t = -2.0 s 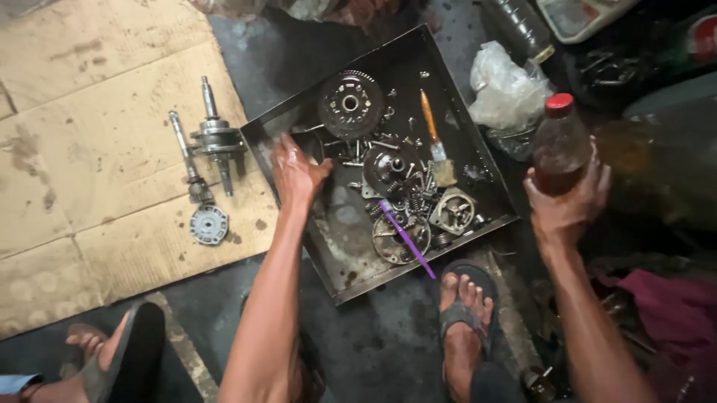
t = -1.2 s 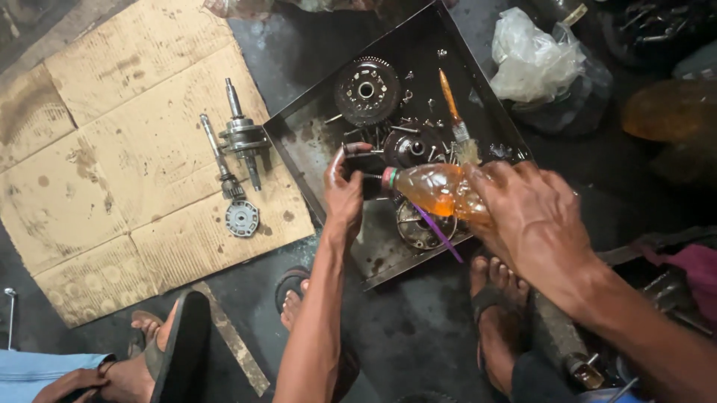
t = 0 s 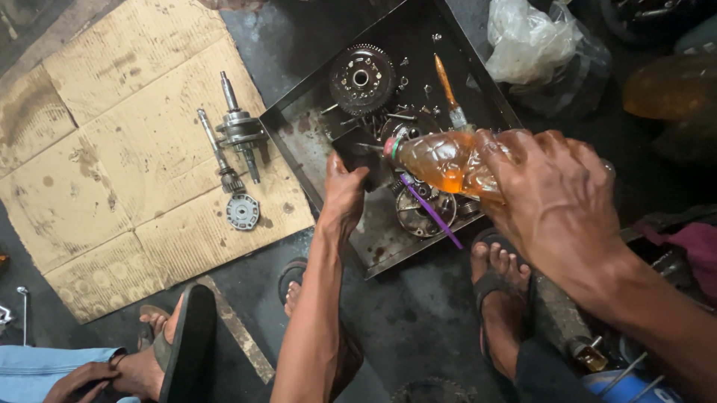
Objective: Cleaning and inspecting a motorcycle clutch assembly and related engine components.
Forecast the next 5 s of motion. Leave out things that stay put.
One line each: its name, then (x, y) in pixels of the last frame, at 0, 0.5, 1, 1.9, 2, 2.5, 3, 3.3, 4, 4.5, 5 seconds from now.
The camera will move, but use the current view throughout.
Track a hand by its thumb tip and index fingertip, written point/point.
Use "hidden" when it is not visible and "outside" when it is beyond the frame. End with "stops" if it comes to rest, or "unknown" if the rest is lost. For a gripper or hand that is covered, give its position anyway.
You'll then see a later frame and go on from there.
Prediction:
plastic bottle of amber liquid with red cap: (465, 163) (464, 162) (466, 166) (465, 176) (463, 176) (470, 182) (451, 244) (450, 229) (447, 221) (445, 230) (460, 211)
dark metal flywheel drum: (361, 160) (349, 152) (347, 146) (350, 143) (349, 143) (338, 131) (331, 136) (335, 120) (358, 113) (352, 137) (349, 151)
left hand: (368, 169)/(360, 144) (357, 146)/(347, 132) (358, 148)/(346, 132) (367, 143)/(359, 133) (362, 139)/(355, 133) (364, 141)/(351, 125) (354, 147)/(309, 123) (349, 150)/(306, 118) (351, 149)/(327, 121) (337, 140)/(328, 119) (351, 159)/(336, 133)
right hand: (485, 201)/(491, 150) (487, 202)/(499, 127) (488, 210)/(503, 137) (480, 211)/(482, 155) (481, 214)/(484, 156) (514, 230)/(504, 144) (490, 299)/(479, 202) (477, 301)/(491, 188) (485, 281)/(489, 184) (482, 283)/(472, 194) (493, 274)/(507, 187)

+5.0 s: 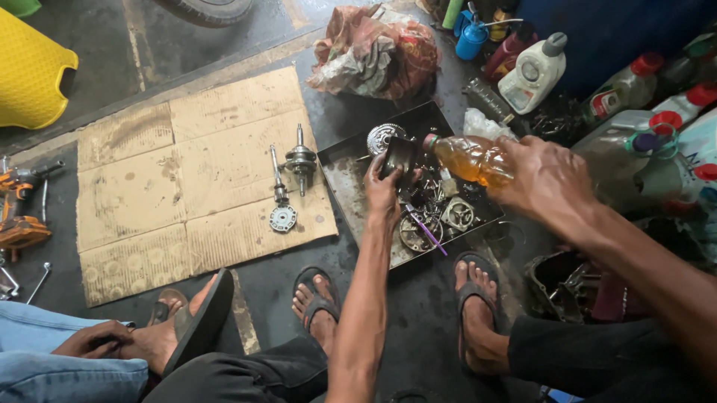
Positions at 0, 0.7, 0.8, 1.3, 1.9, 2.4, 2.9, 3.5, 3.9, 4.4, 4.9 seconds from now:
plastic bottle of amber liquid with red cap: (477, 161) (476, 162) (476, 162) (472, 165) (472, 165) (475, 162) (477, 163) (481, 163) (471, 181) stops
dark metal flywheel drum: (399, 160) (400, 161) (400, 161) (409, 177) (412, 179) (412, 175) (408, 171) (399, 168) (400, 175) (404, 177) (409, 169)
left hand: (400, 165)/(392, 151) (388, 166)/(382, 128) (390, 168)/(396, 132) (404, 152)/(394, 153) (405, 157)/(401, 156) (402, 161)/(391, 154) (391, 163)/(389, 156) (385, 163)/(391, 151) (387, 159)/(393, 149) (382, 153)/(404, 139) (400, 155)/(404, 135)
right hand: (495, 194)/(500, 149) (492, 199)/(497, 146) (490, 197)/(496, 144) (494, 199)/(491, 145) (494, 194)/(485, 146) (499, 189)/(489, 142) (498, 195)/(491, 142) (485, 192)/(498, 150) (486, 207)/(488, 160) (480, 211)/(479, 160) (493, 212)/(481, 158)

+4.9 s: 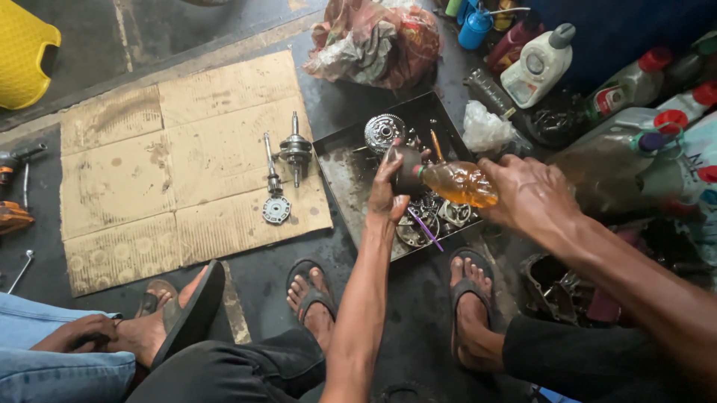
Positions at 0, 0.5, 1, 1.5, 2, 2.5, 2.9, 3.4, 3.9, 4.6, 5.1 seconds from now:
plastic bottle of amber liquid with red cap: (465, 184) (472, 176) (475, 169) (461, 181) (469, 173) (470, 147) (482, 163) (481, 152) (488, 149) (488, 154) (489, 158)
dark metal flywheel drum: (407, 170) (408, 168) (409, 165) (413, 181) (410, 179) (401, 157) (418, 169) (414, 166) (407, 161) (411, 159) (416, 170)
left hand: (398, 156)/(402, 136) (390, 152)/(403, 144) (397, 152)/(410, 151) (399, 157)/(413, 151) (414, 159)/(407, 150) (400, 134)/(401, 136) (412, 143)/(414, 142) (409, 145)/(413, 139) (414, 143)/(413, 136) (418, 139)/(424, 140) (408, 146)/(408, 139)
right hand: (491, 216)/(480, 161) (500, 206)/(492, 155) (497, 204)/(493, 146) (484, 210)/(477, 161) (501, 200)/(493, 157) (494, 170)/(494, 127) (507, 193)/(504, 138) (507, 186)/(500, 128) (516, 180)/(510, 125) (519, 181)/(510, 138) (523, 186)/(507, 135)

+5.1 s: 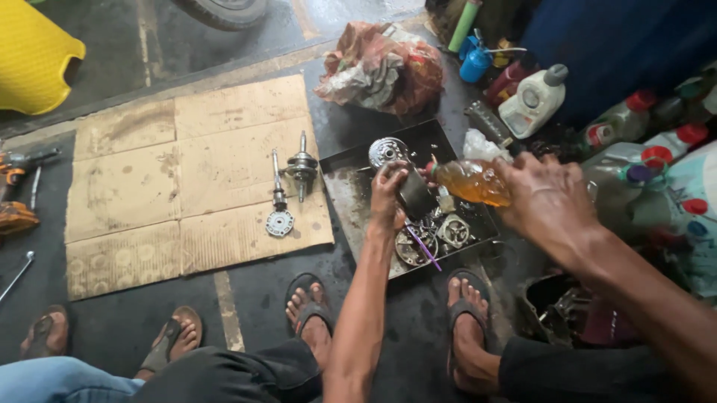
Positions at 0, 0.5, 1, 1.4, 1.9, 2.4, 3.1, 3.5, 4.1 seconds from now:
dark metal flywheel drum: (411, 191) (414, 193) (411, 193) (413, 191) (415, 184) (418, 183) (412, 183) (408, 177) (407, 177)
left hand: (404, 169)/(405, 163) (409, 169)/(411, 164) (403, 172)/(409, 164) (405, 180)/(411, 160) (405, 169)/(406, 164) (408, 170)/(409, 163) (394, 167)/(393, 162) (410, 179)/(398, 164) (423, 187)/(402, 164)

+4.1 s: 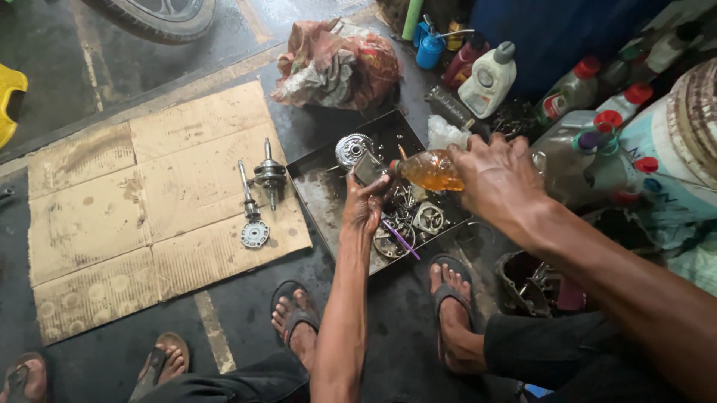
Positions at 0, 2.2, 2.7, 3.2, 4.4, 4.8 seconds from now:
left hand: (387, 181)/(364, 160) (354, 158)/(363, 155) outside (374, 170)/(379, 162) (393, 168)/(384, 158) (394, 166)/(385, 156)

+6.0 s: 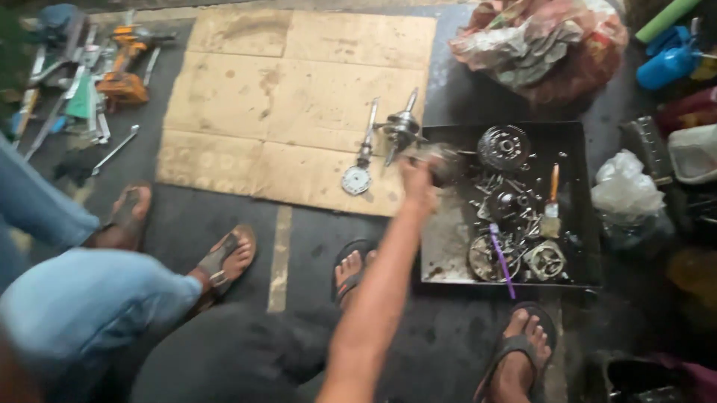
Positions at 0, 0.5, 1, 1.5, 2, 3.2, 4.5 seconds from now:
plastic bottle of amber liquid with red cap: hidden hidden hidden (708, 286) (682, 294) (673, 274) (673, 274)
dark metal flywheel drum: (437, 165) (334, 111) (346, 94) stops
purple toothbrush: (503, 261) (503, 261) (503, 261) (503, 261) (503, 261) (510, 282) (500, 261)
dark clutch gear with center hub: (506, 204) (506, 204) (506, 204) (506, 204) (506, 204) (506, 204) (490, 209)
left hand: (431, 156)/(412, 147) (340, 98)/(321, 93) (326, 101)/(318, 84) (434, 133)/(430, 117) (478, 234)/(475, 225) (534, 221)/(525, 199) (473, 203)/(470, 194)
right hand: (562, 363)/(572, 357) (532, 364)/(537, 369) unknown

